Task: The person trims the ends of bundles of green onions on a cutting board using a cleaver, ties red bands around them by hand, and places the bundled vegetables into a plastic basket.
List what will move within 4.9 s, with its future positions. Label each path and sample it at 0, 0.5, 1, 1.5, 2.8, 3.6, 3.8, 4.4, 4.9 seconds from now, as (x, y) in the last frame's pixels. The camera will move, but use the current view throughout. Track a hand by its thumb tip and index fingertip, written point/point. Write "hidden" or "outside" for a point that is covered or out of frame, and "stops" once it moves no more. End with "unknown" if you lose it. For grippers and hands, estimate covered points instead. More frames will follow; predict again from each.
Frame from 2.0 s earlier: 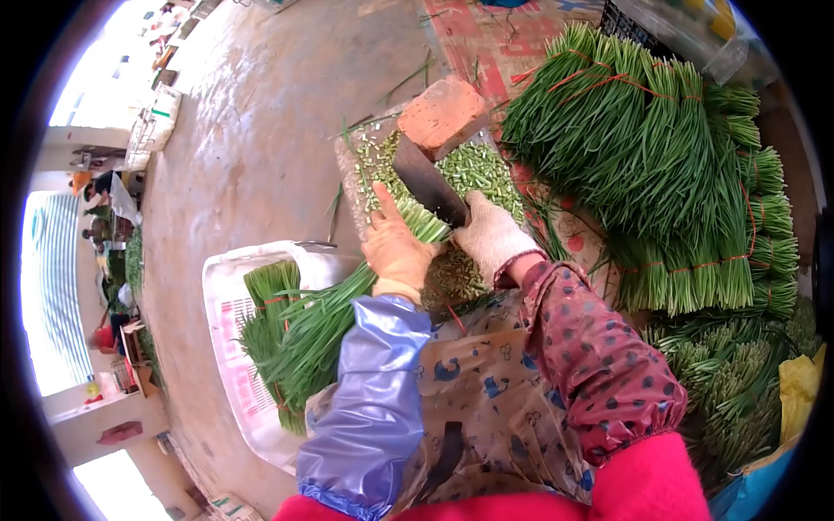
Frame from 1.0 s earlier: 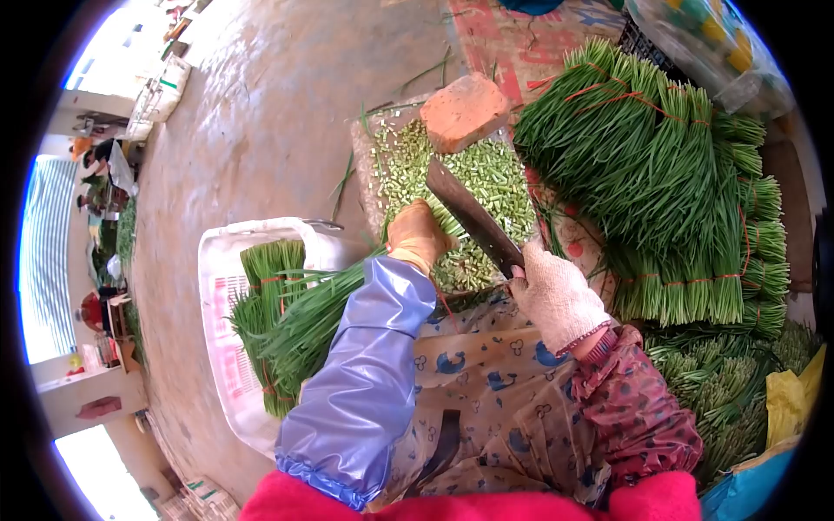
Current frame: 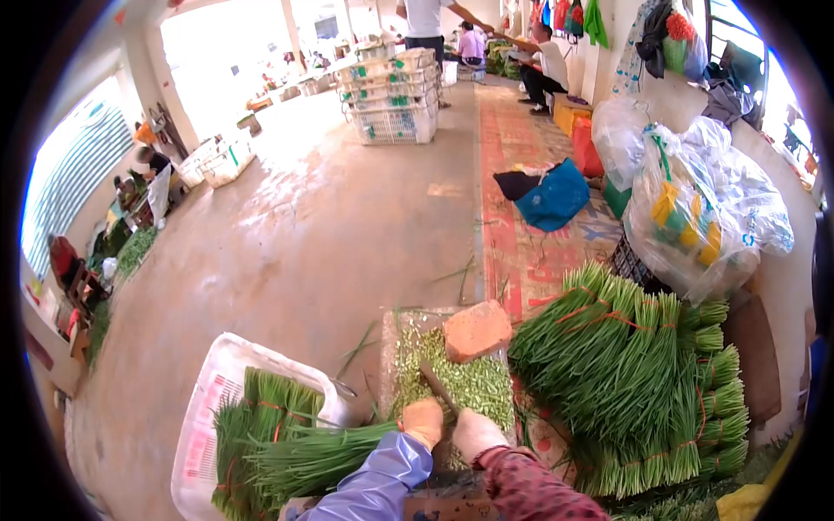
cleaver with wooden handle: (439, 389) (465, 382) (465, 383) (466, 378) hidden (467, 403) stops
green onion bundle with red band: (341, 452) (348, 442) (348, 446) (345, 454) (433, 452) outside outside outside outside
left hand: (433, 412)/(430, 408) (410, 463)/(393, 400) (411, 463)/(399, 412) (414, 464)/(404, 419) (441, 492)/(425, 437) outside/(337, 514) outside/(289, 513) outside/(250, 505) outside/(259, 505)
right hand: (459, 426)/(465, 426) (475, 416)/(486, 402) (483, 399)/(484, 401) (459, 406)/(466, 410) (450, 492)/(444, 479) outside outside outside outside

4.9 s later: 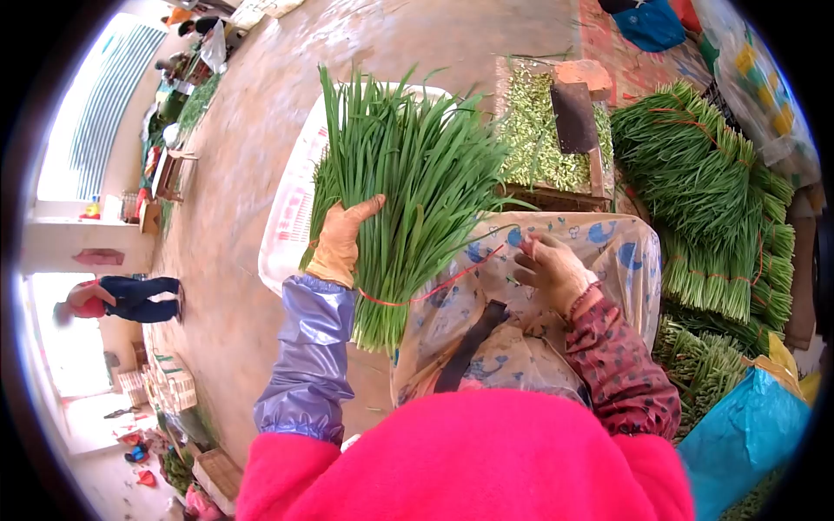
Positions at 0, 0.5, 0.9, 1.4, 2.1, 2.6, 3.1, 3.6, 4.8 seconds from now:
green onion bundle with red band: (397, 215) (404, 211) (414, 202) (426, 190) (429, 217) (426, 212) (428, 213) (423, 209) (478, 274)
left hand: (379, 199)/(378, 181) (396, 197)/(392, 185) (403, 194)/(399, 183) (409, 198)/(402, 189) (396, 195)/(391, 181) (396, 198)/(391, 184) (405, 195)/(399, 186) (380, 192)/(391, 195) (469, 240)/(463, 196)
right hand: (530, 240)/(522, 239) (437, 238)/(439, 244) (413, 289)/(405, 290) (437, 293)/(431, 273) (454, 279)/(452, 256) (452, 259)/(470, 219) (478, 222)/(478, 224) (543, 199)/(550, 160) (545, 259)/(545, 238)

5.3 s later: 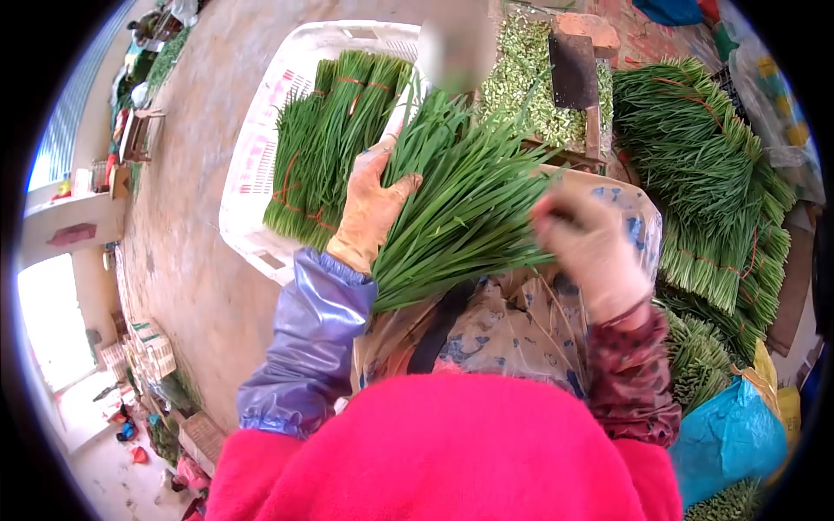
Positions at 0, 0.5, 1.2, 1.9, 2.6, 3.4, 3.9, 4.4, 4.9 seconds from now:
green onion bundle with red band: (440, 221) (437, 200) (398, 229) (377, 236) (371, 193) (361, 172) (366, 174) (382, 179) (394, 164)
left hand: (419, 177)/(408, 142) (413, 175)/(393, 138) (377, 243)/(346, 161) (386, 245)/(379, 194) (386, 182)/(329, 116) (347, 189)/(316, 161) (362, 194)/(334, 165) (366, 199)/(341, 167) (364, 192)/(335, 154)
right hand: (572, 201)/(568, 192) (432, 250)/(436, 256) (428, 247)/(433, 228) (412, 242)/(421, 234) (397, 236)/(398, 222) (406, 236)/(404, 234) (392, 254)/(393, 233) (383, 270)/(387, 287) (503, 181)/(494, 166)

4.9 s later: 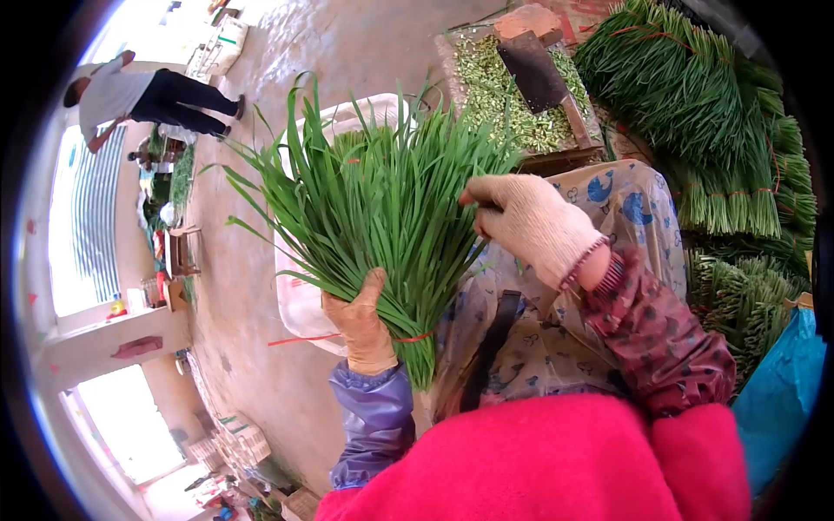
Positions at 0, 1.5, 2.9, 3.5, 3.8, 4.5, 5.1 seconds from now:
green onion bundle with red band: (391, 241) (446, 231) (390, 239) (425, 233) (507, 264) (492, 257) (463, 265)
left hand: (378, 270)/(345, 246) (412, 228)/(364, 170) (365, 229)/(345, 210) (427, 260)/(404, 225) (476, 369)/(506, 273) (457, 222)/(440, 196) (428, 216)/(416, 198)
right hand: (482, 223)/(474, 210) (450, 289)/(452, 279) (483, 258)/(447, 217) (500, 258)/(475, 229) (528, 308)/(500, 286) (601, 163)/(606, 117) (535, 303)/(519, 257)

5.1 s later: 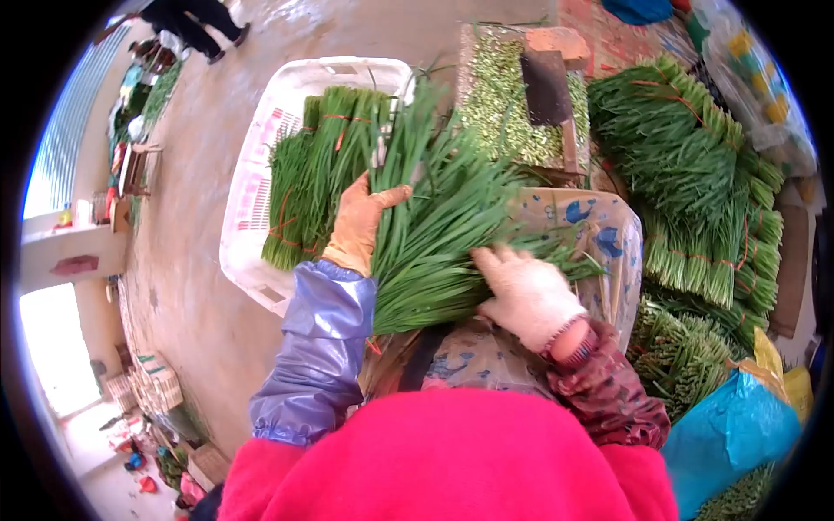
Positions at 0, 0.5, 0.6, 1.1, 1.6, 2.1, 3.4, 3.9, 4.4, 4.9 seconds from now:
green onion bundle with red band: (430, 247) (413, 275) (413, 269) (389, 249) (355, 266) (363, 270) (194, 231) (200, 208) (194, 225) (156, 267)
left hand: (407, 190)/(398, 169) (264, 245)/(253, 223) (295, 279)/(288, 256) (337, 301)/(345, 229) (287, 249)/(353, 199) (358, 298)/(413, 171) (170, 220)/(183, 187) (132, 264)/(164, 166) (193, 208)/(179, 204) (188, 249)/(135, 232)
right hand: (493, 303)/(489, 254) (447, 303)/(417, 246) (447, 300)/(419, 246) (448, 284)/(426, 224) (451, 351)/(442, 294) (273, 258)/outside (269, 247)/(219, 204) (298, 258)/(276, 170) (247, 273)/(222, 217) (124, 243)/(103, 220)

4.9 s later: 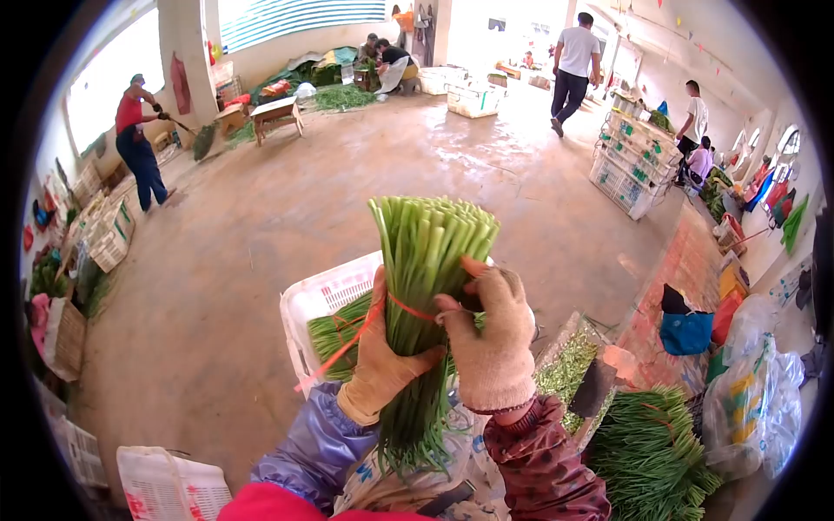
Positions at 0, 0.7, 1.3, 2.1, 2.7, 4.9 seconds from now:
green onion bundle with red band: (420, 332) (359, 312) (392, 318) (427, 299) (423, 295) hidden
left hand: (442, 348)/(387, 263) (373, 326)/(336, 248) (390, 344)/(382, 279) (438, 296)/(432, 266) (448, 287)/(435, 255) (512, 396)/(505, 384)
right hand: (446, 304)/(458, 273) (430, 464)/(429, 448) (399, 403)/(403, 397) (431, 422)/(428, 424) (434, 416)/(435, 420) outside

